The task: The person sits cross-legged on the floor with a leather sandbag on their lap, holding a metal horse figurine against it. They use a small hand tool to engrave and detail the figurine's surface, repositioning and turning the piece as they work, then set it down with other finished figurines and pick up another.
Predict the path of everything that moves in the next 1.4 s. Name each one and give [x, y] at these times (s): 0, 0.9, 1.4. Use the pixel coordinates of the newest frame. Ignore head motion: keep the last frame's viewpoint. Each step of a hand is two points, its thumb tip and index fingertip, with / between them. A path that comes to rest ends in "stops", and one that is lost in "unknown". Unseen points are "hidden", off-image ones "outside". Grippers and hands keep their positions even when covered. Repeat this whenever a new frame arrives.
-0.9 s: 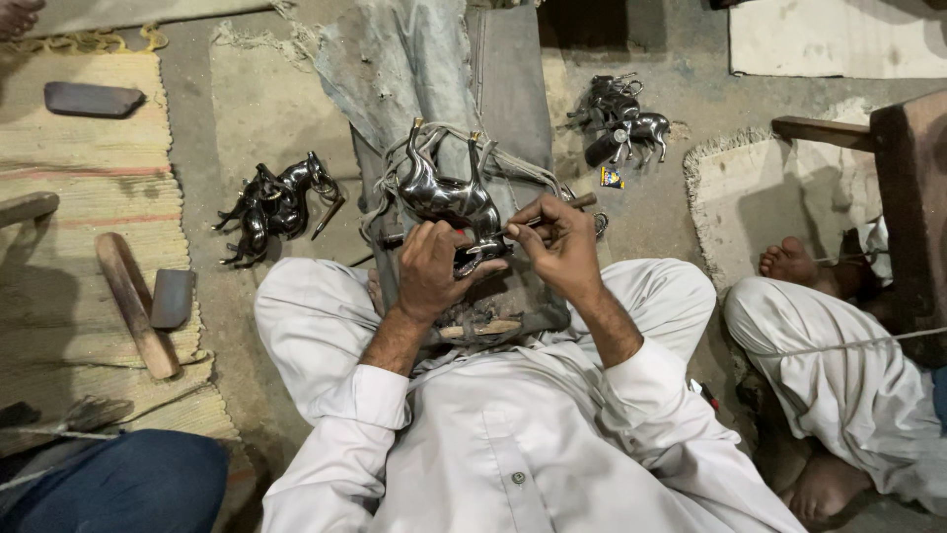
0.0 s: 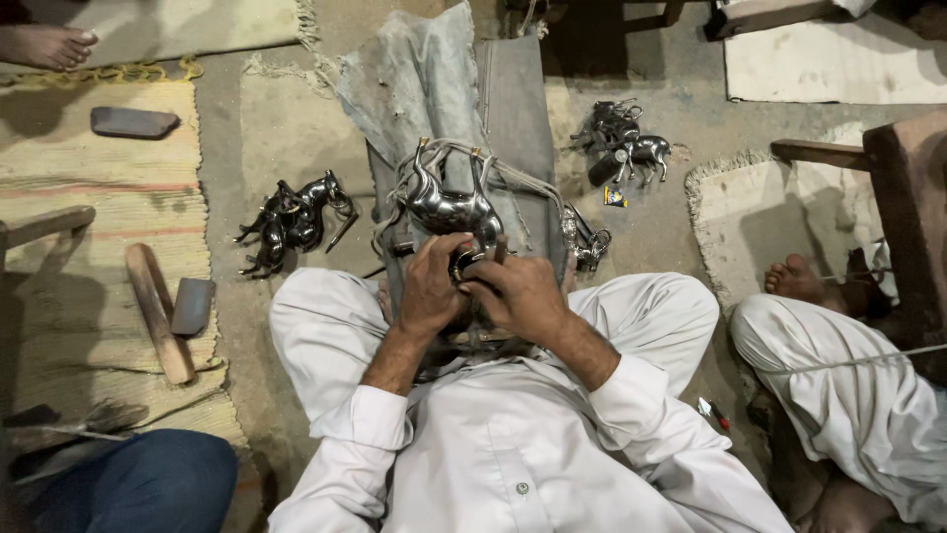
shiny dark metal horse figurine: [453, 209] [504, 229] [500, 222]
small wooden-handled engraving tool: [500, 252] [530, 268] [583, 224]
left hand: [479, 272]/[466, 229] [500, 249]/[511, 177] [491, 242]/[507, 173]
right hand: [464, 288]/[468, 272] [531, 283]/[523, 287] [542, 231]/[540, 218]

